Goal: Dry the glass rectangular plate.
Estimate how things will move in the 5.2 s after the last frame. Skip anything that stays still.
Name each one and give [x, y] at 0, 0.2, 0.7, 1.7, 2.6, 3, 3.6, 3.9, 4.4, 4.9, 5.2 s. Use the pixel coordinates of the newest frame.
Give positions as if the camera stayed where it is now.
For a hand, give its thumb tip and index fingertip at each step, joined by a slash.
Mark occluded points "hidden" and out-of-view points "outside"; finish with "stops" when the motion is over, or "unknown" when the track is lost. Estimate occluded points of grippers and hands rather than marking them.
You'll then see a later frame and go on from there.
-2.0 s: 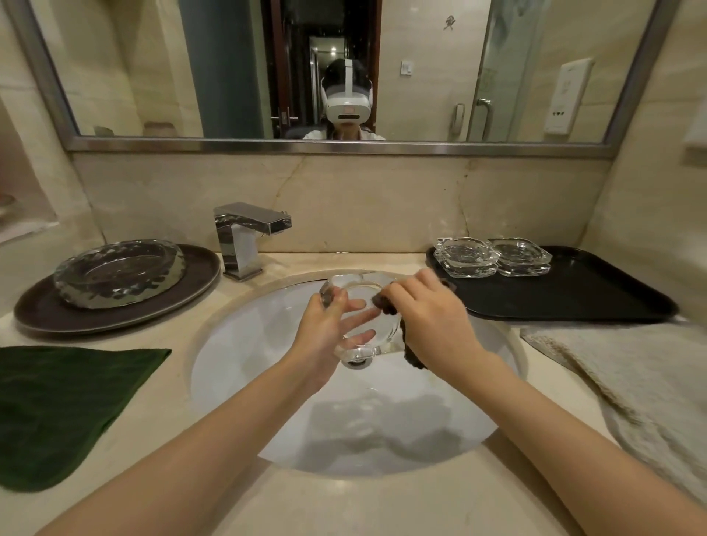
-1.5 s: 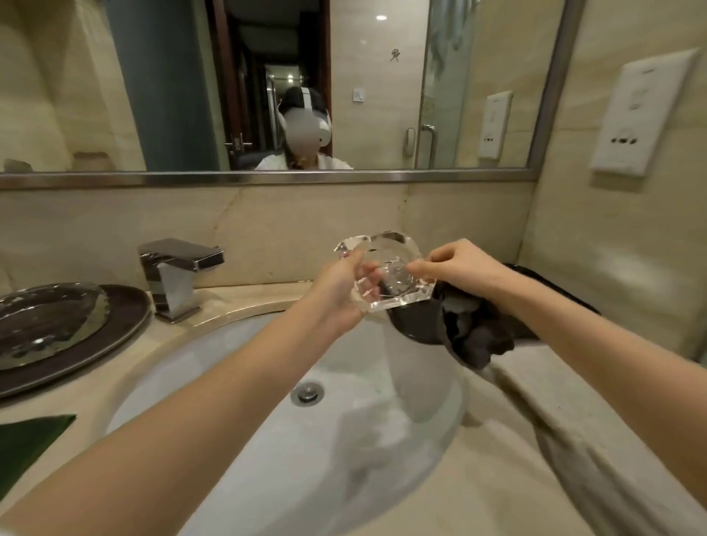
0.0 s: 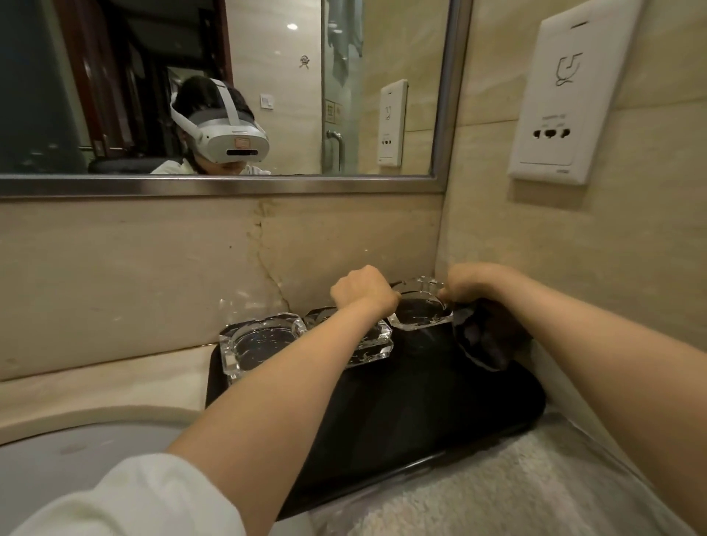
smooth clear glass dish: [421, 304] [421, 313] [418, 330] [417, 337] stops
dark gray cloth: [488, 334] [488, 337] [481, 355] outside outside outside outside outside outside outside outside
left hand: [397, 287]/[378, 293] [397, 296]/[373, 297] [389, 312]/[365, 299] outside/[664, 486] [677, 483]/[644, 474] outside outside outside outside outside outside
right hand: [435, 287]/[448, 292] [439, 297]/[447, 302] [428, 329]/[442, 319] outside unknown

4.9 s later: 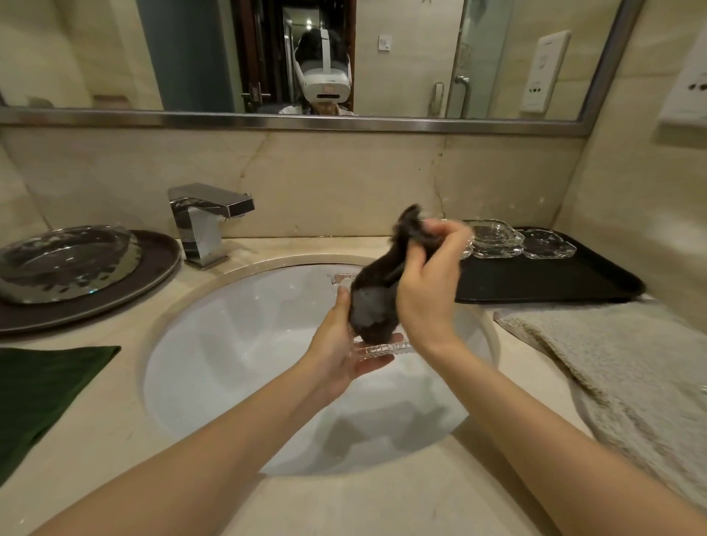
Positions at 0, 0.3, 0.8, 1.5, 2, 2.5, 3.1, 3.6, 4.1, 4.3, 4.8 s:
dark gray cloth: [382, 285] [389, 294] [363, 325] [371, 295] [362, 296] [367, 327] [389, 290] [389, 286] [390, 325] [392, 294] [390, 320]
ribbed square glass dish: [370, 318] [356, 300] [364, 303] [353, 300] [354, 299] [365, 304] [341, 296] [372, 305] [356, 295] [373, 308] [343, 284]
left hand: [345, 286]/[377, 299] [330, 273]/[351, 286] [338, 278]/[351, 297] [338, 272]/[348, 282] [337, 270]/[345, 281] [356, 282]/[353, 292] [338, 298]/[328, 284] [353, 318]/[359, 286] [332, 316]/[342, 280] [344, 337]/[362, 297] [333, 319]/[339, 281]
right hand: [415, 240]/[421, 226] [346, 310]/[344, 284] [361, 335]/[336, 306] [363, 319]/[345, 278] [366, 314]/[376, 308] [356, 320]/[358, 325] [398, 296]/[387, 284] [381, 268]/[395, 266] [377, 303]/[383, 319] [395, 281]/[397, 281] [367, 291]/[365, 300]

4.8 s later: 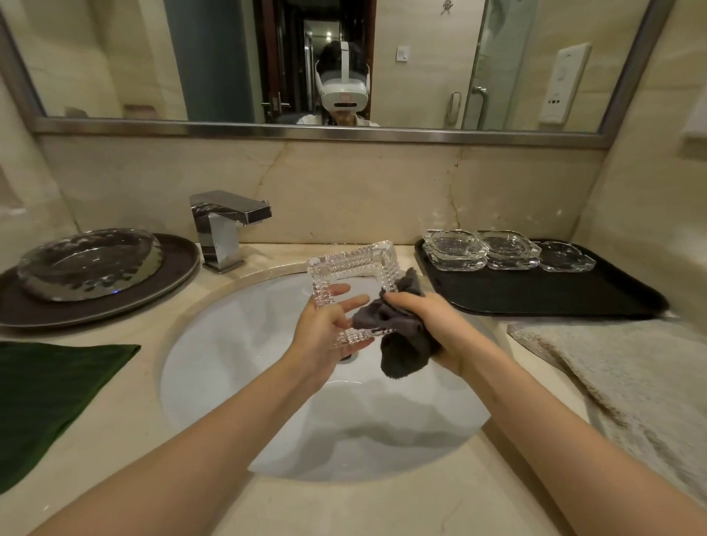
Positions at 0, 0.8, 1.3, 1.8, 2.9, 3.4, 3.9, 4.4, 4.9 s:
dark gray cloth: [402, 329] [362, 334] [366, 360] [361, 354] [411, 360] [426, 353] [437, 348] [364, 375] [380, 346]
ribbed square glass dish: [356, 292] [329, 308] [346, 309] [364, 309] [379, 340] [398, 341] [374, 314] [360, 302] [334, 301]
left hand: [345, 326]/[352, 289] [320, 281]/[347, 282] [333, 269]/[371, 284] [341, 273]/[378, 283] [407, 321]/[407, 326] [405, 307]/[403, 312] [353, 274]/[365, 272] [341, 260]/[369, 271] [309, 260]/[356, 261]
right hand: [380, 299]/[377, 308] [366, 342]/[351, 307] [344, 327]/[364, 266] [335, 333]/[341, 268] [390, 258]/[380, 286] unknown

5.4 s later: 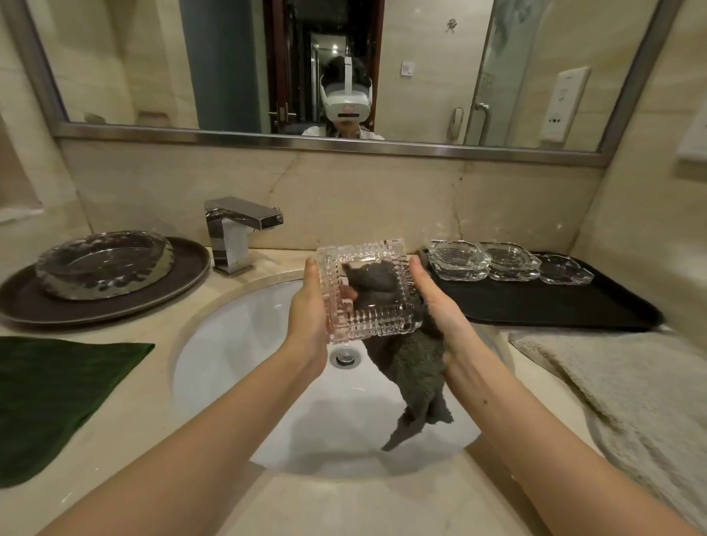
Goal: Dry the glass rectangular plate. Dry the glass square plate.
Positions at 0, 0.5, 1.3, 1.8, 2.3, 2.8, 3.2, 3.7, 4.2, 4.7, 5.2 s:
dark gray cloth: [413, 359] [364, 322] [362, 333] [463, 315] [569, 287] [567, 316] [564, 327] [567, 327] [558, 252] [588, 277] [593, 315]
ribbed square glass dish: [367, 291] [365, 294] [339, 289] [359, 277] [482, 233] [496, 274] [487, 290] stops
left hand: [313, 257]/[355, 280] [331, 260]/[367, 285] [330, 295]/[331, 280] [342, 286]/[340, 261] [446, 233]/[450, 231] [473, 270]/[449, 272] [463, 281]/[441, 282] [463, 264]/[441, 275] [574, 274]/[548, 236] [582, 256]/[599, 259] [614, 289]/[601, 274]
right hand: [403, 257]/[374, 281] [361, 339]/[351, 314] [346, 325]/[347, 323] [459, 219]/[459, 231] [494, 223]/[511, 232] [512, 276]/[519, 274] [500, 289]/[509, 286] [492, 276]/[512, 284] [585, 167]/[579, 172] [648, 219]/[640, 233] [615, 361]/[595, 314]

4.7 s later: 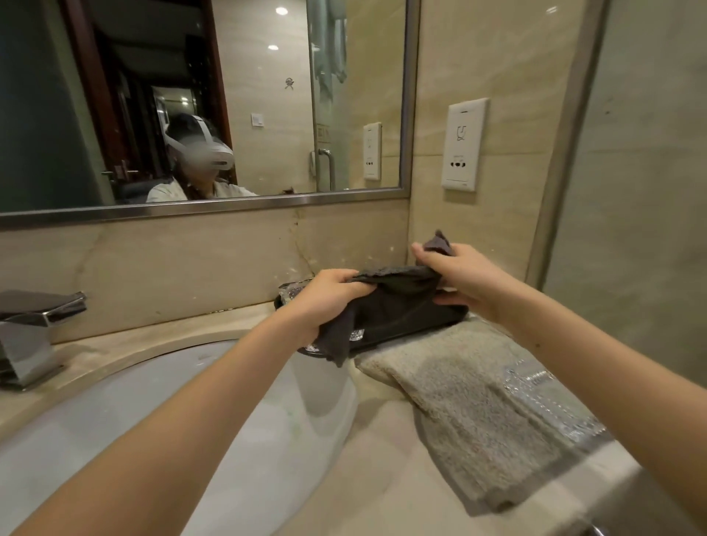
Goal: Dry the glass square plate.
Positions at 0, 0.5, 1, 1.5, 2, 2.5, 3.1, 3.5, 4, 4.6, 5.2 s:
dark gray cloth: [381, 298] [389, 331] [505, 341] [617, 324] [622, 324] [410, 341] [205, 346] [243, 405] [203, 428] [206, 433] [199, 401]
ribbed square glass dish: [552, 400] [552, 400] [552, 400] [562, 396] [498, 364] [311, 349] [187, 395] [200, 405] [196, 409] [195, 409] [212, 423]
left hand: [374, 283]/[384, 283] [400, 304]/[394, 293] [486, 278]/[465, 287] [547, 376]/[515, 381] [472, 355]/[476, 356] [284, 363]/[299, 356] [162, 429]/[169, 391] [157, 390]/[178, 379] [147, 386]/[169, 388] [150, 390]/[172, 394] [165, 433]/[184, 398]
right hand: [405, 245]/[406, 256] [403, 368]/[389, 330] [493, 312]/[479, 309] [597, 286]/[599, 270] [611, 306]/[620, 269] [408, 318]/[396, 302] [199, 351]/[188, 325] [171, 425]/[157, 386] [206, 437]/[163, 453] [189, 440]/[139, 429] [179, 375]/[163, 361]

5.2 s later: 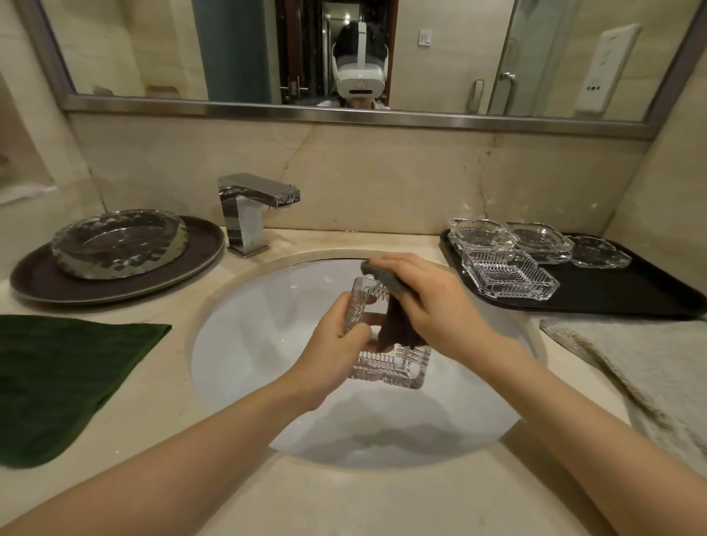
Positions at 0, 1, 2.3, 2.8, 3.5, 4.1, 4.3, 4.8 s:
dark gray cloth: [398, 309] [418, 325] [443, 336] [432, 289] [387, 342] [398, 282] [397, 289] [364, 303]
ribbed square glass dish: [388, 333] [366, 308] [386, 307] [382, 310] [351, 293] [361, 291] [353, 285] [340, 276]
left hand: [362, 327]/[382, 303] [341, 304]/[357, 283] [367, 294]/[361, 301] [362, 301]/[369, 313] [353, 304]/[361, 313] [374, 332]/[373, 333] [384, 330]/[374, 326] [365, 288]/[365, 309]
right hand: [387, 279]/[369, 262] [425, 260]/[391, 282] [405, 281]/[398, 298] [437, 235]/[417, 245] [384, 292]/[372, 248] [398, 223]/[372, 211] [386, 225]/[361, 245] [358, 267]/[350, 230]

